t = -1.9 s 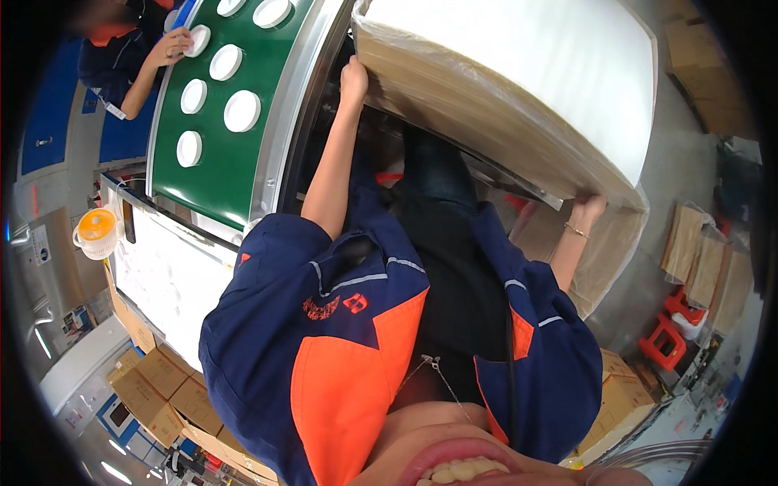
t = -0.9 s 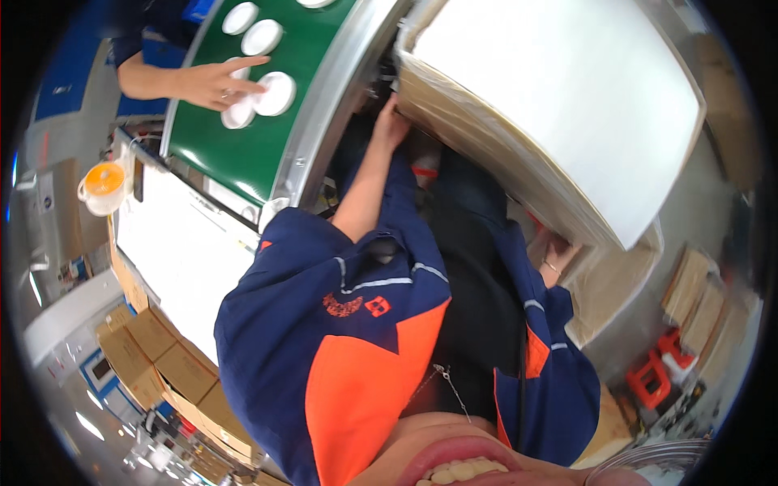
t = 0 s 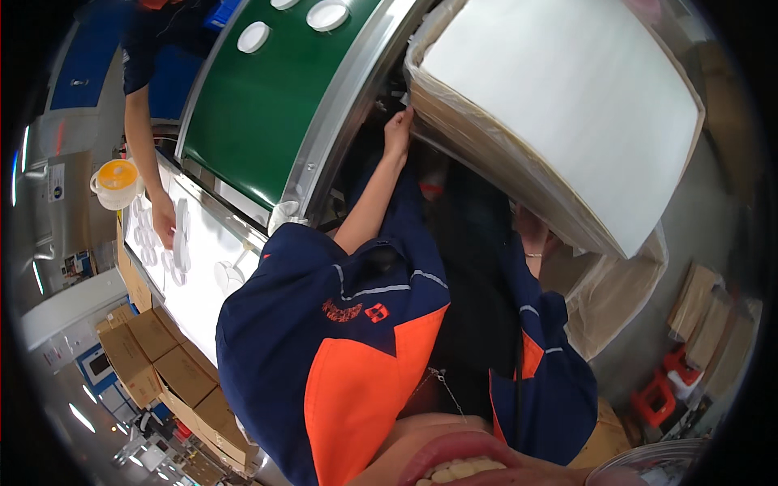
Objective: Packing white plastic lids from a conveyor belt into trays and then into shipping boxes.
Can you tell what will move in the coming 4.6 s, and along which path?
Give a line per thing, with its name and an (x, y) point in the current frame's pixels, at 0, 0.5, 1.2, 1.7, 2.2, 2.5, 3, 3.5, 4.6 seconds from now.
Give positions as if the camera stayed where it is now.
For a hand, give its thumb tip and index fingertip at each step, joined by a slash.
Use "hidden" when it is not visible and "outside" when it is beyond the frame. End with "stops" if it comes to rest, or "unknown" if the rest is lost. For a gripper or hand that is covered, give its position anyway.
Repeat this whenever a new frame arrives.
clear plastic liner bag: (523, 152) (527, 162) (523, 146) (532, 134) (535, 121) (540, 123) (546, 126) (544, 135) (632, 120)
left hand: (407, 109)/(413, 119) (401, 90)/(414, 96) (419, 66)/(432, 73) (470, 87)/(475, 99) (449, 88)/(451, 82) (443, 88)/(453, 80) (438, 66)/(452, 78) (485, 72)/(487, 96) outside
right hand: (518, 200)/(527, 184) (512, 181)/(501, 167) (514, 151)/(491, 138) (536, 171)/(517, 163) (526, 168)/(506, 161) (526, 167)/(501, 160) (528, 168)/(505, 160) (570, 199)/(561, 183) (733, 221)/(723, 217)

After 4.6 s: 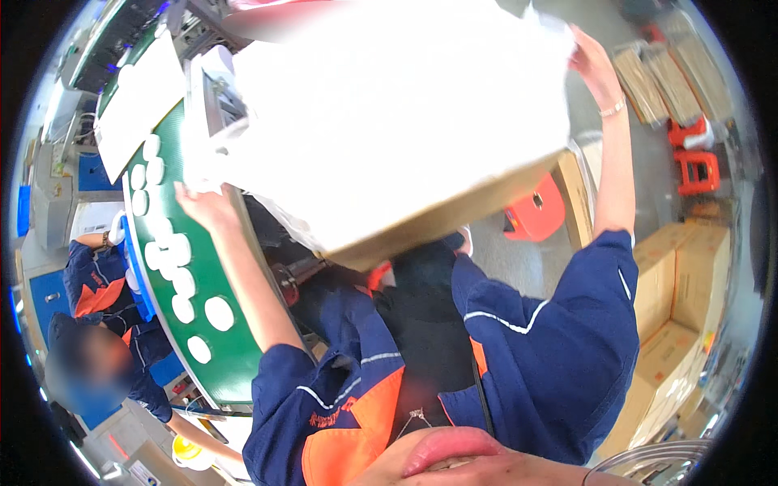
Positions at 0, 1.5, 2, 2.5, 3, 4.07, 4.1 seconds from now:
large cardboard shipping box: (407, 140) (370, 62) (386, 24) stops
clear plastic liner bag: (401, 122) (391, 115) (368, 100) (368, 134) (353, 108) (388, 120) (392, 118)
left hand: (181, 181)/(192, 162) (216, 41)/(221, 45) (325, 154)/(319, 153) (413, 130)/(424, 132) (49, 146)/(75, 112) (278, 121)/(262, 122) (278, 123)/(252, 126)
right hand: (576, 31)/(565, 40) outside outside (502, 13)/(491, 20) outside (411, 118)/(387, 95) (413, 123)/(387, 95)

